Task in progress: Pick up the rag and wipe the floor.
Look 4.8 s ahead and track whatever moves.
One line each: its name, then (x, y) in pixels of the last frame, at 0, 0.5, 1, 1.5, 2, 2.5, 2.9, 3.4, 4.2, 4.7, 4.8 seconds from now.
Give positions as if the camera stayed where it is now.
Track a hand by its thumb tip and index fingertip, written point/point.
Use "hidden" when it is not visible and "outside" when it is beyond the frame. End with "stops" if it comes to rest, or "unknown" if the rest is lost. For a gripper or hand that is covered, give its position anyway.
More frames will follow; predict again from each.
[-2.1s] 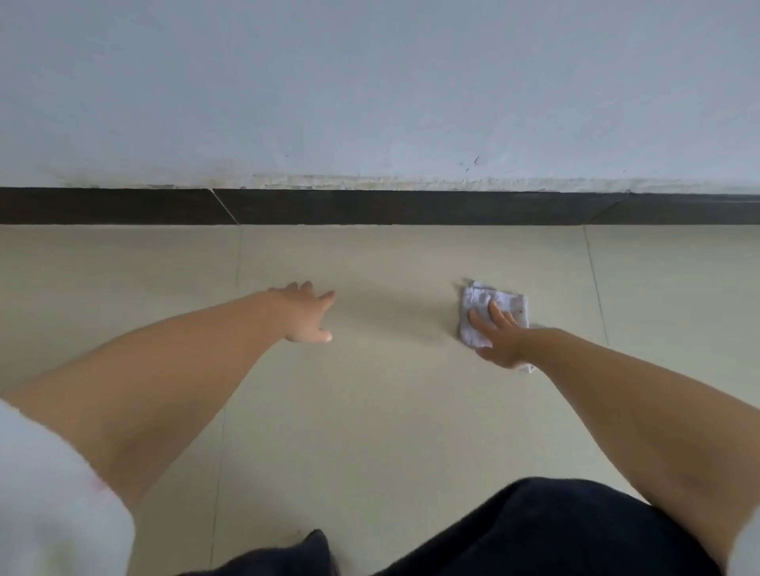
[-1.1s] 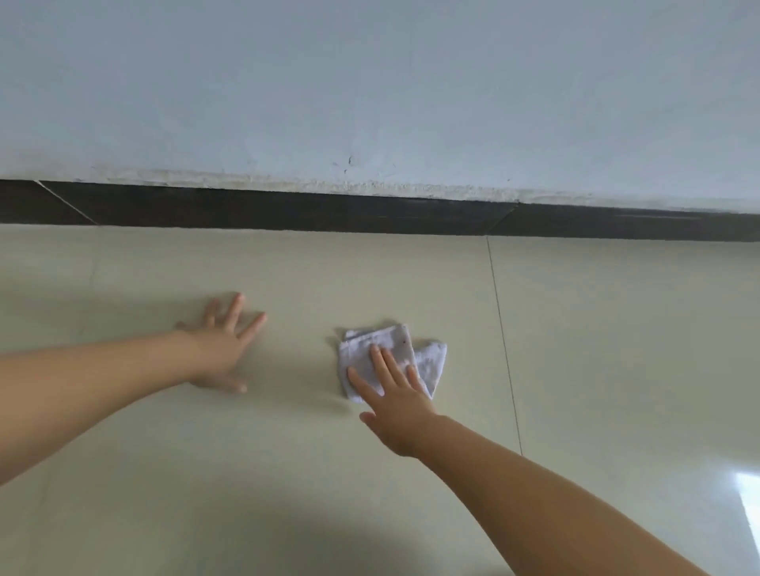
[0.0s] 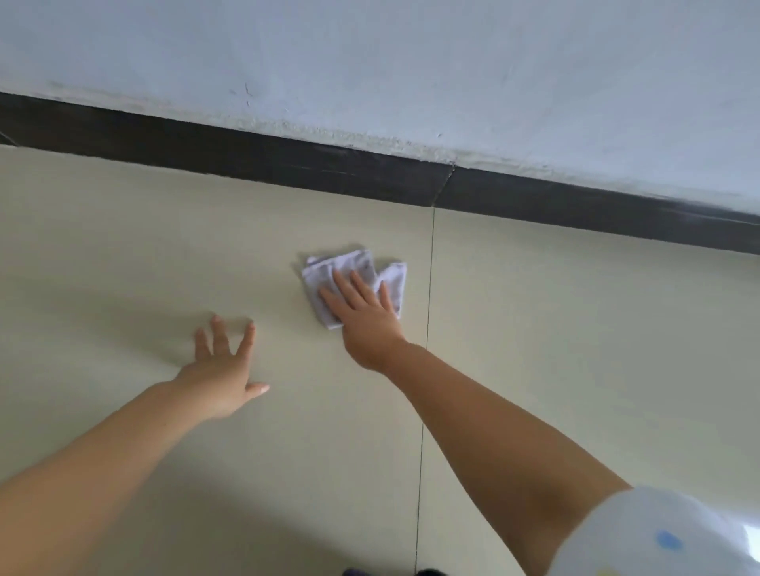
pale lavender rag: (350, 285) (379, 378) (505, 394) (571, 358) (417, 298) (475, 254) (541, 285) (359, 302) (522, 402) (405, 438) (431, 442)
left hand: (271, 377)/(245, 319) (262, 369)/(247, 319) (305, 414)/(302, 340) (309, 429)/(292, 351) (316, 430)/(295, 350) (316, 427)/(295, 348) (318, 428)/(295, 349) (318, 428)/(294, 347) (332, 395)/(327, 353) (356, 390)/(345, 347) (373, 391)/(365, 347)
right hand: (357, 316)/(323, 275) (359, 429)/(345, 381) (465, 401)/(484, 362) (539, 359)/(546, 334) (400, 330)/(392, 296) (442, 262)/(448, 235) (512, 295)/(520, 269) (350, 344)/(337, 318) (495, 425)/(495, 385) (370, 481)/(374, 434) (415, 487)/(405, 443)

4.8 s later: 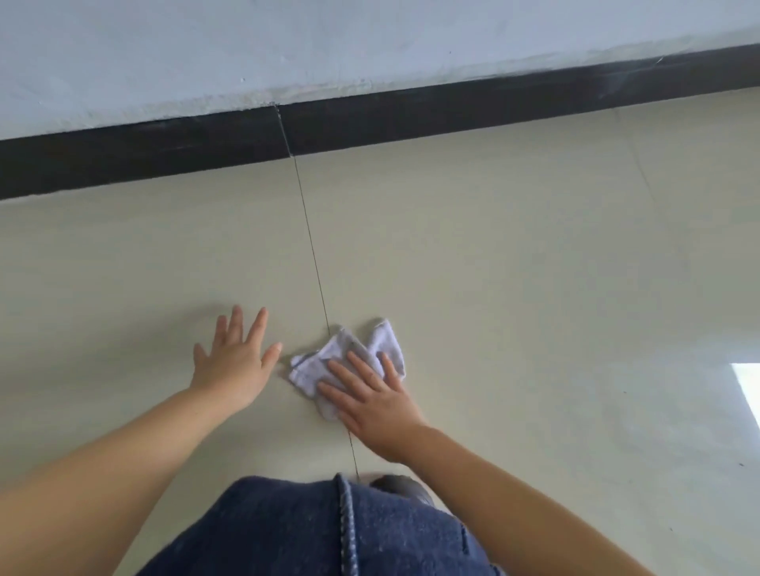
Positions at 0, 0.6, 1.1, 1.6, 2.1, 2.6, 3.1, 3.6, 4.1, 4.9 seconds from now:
pale lavender rag: (347, 367) (374, 323) (490, 265) (542, 195) (311, 199) (515, 226) (494, 249) (498, 243) (487, 279) (616, 289)
left hand: (275, 340)/(262, 305) (321, 355)/(317, 315) (312, 352)/(295, 306) (315, 362)/(294, 311) (299, 406)/(288, 353) (299, 301)/(308, 268) (376, 293)/(381, 225) (379, 286)/(380, 221) (415, 272)/(407, 238) (428, 284)/(421, 250)
right hand: (339, 409)/(324, 376) (353, 363)/(349, 333) (449, 273)/(462, 250) (514, 202)/(523, 181) (300, 225)/(290, 208) (478, 238)/(484, 216) (497, 270)/(479, 238) (476, 268)/(467, 238) (472, 320)/(460, 297) (580, 296)/(592, 277)

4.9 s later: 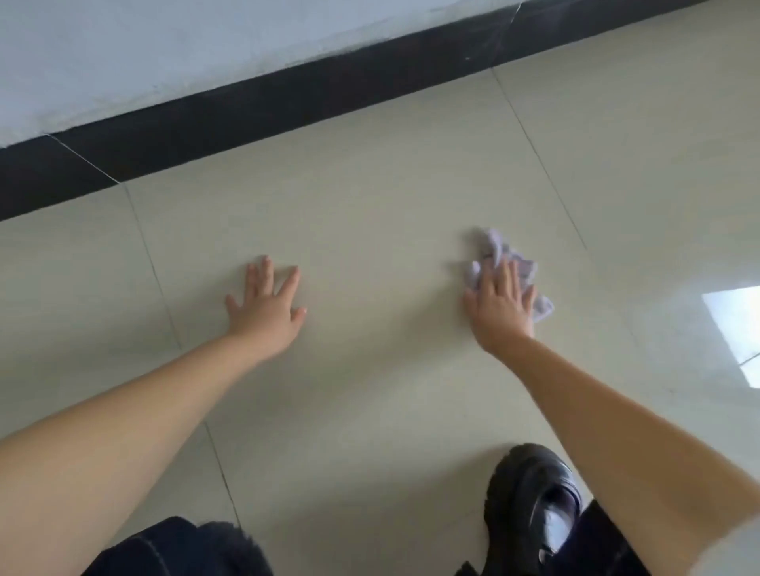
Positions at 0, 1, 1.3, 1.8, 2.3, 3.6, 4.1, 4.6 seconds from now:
pale lavender rag: (507, 274) (512, 260) (357, 270) (423, 222) (513, 174) (340, 395) (373, 351) (468, 202)
left hand: (302, 304)/(293, 266) (303, 303)/(297, 266) (295, 304)/(278, 276) (323, 316)/(277, 273) (319, 307)/(281, 287) (323, 318)/(283, 268) (318, 318)/(277, 268) (440, 270)/(411, 228)
right hand: (471, 288)/(485, 263) (480, 269)/(492, 244) (348, 303)/(339, 283) (394, 240)/(392, 216) (479, 178)/(490, 156) (301, 440)/(307, 392) (380, 392)/(343, 354) (461, 231)/(438, 205)

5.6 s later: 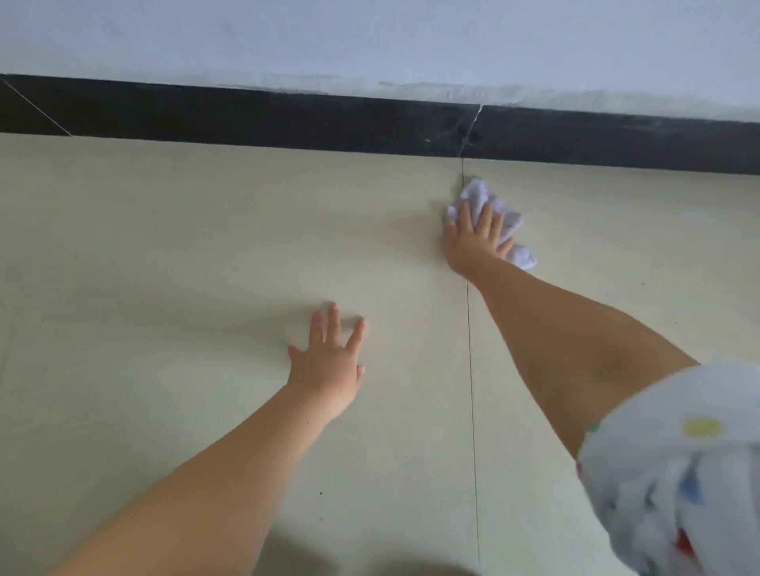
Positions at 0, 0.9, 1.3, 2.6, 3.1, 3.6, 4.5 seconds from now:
pale lavender rag: (487, 222) (440, 302) (466, 343) (556, 447) (533, 270) (391, 362) (370, 371)
left hand: (360, 357)/(360, 313) (340, 358)/(357, 311) (335, 356)/(346, 316) (328, 377)/(340, 335) (285, 371)/(291, 325) (250, 365)/(238, 325) (240, 370)/(227, 345)
right hand: (451, 218)/(467, 198) (423, 326)/(415, 290) (426, 358)/(443, 321) (511, 439)/(542, 405) (498, 273)/(504, 251) (393, 399)/(370, 379) (374, 415)/(342, 389)

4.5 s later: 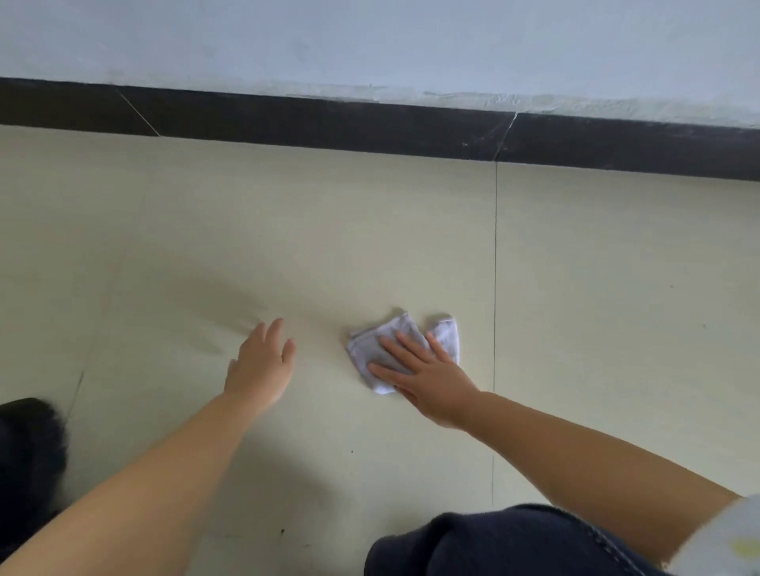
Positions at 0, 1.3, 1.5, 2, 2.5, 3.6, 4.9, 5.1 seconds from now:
pale lavender rag: (400, 352) (615, 238) outside hidden hidden hidden hidden hidden
left hand: (288, 340)/(277, 319) (429, 252)/(443, 204) (437, 154)/(449, 37) unknown
right hand: (402, 391)/(375, 365) (670, 271)/(622, 222) outside unknown

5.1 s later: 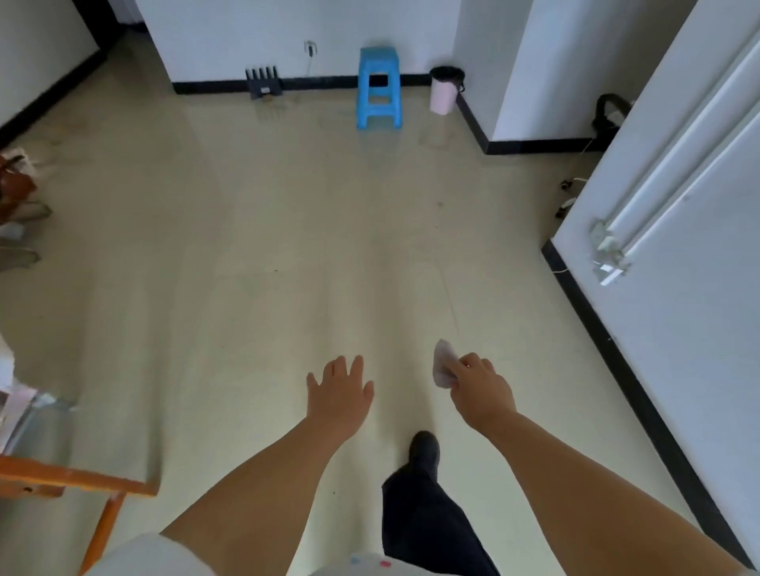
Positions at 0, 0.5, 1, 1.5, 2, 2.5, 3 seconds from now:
pale lavender rag: (445, 363) (450, 199) (441, 116) (444, 67) (416, 41) (403, 18) (389, 32)
left hand: (367, 379)/(358, 352) (412, 201)/(403, 192) (403, 114)/(396, 113) (407, 61)/(401, 61) (385, 34)/(381, 35) (379, 17)/(375, 18) (376, 33)/(372, 36)
right hand: (462, 382)/(449, 355) (462, 203)/(454, 197) (447, 118)/(443, 117) (449, 68)/(445, 66) (419, 41)/(417, 42) (405, 17)/(404, 18) (392, 31)/(390, 34)

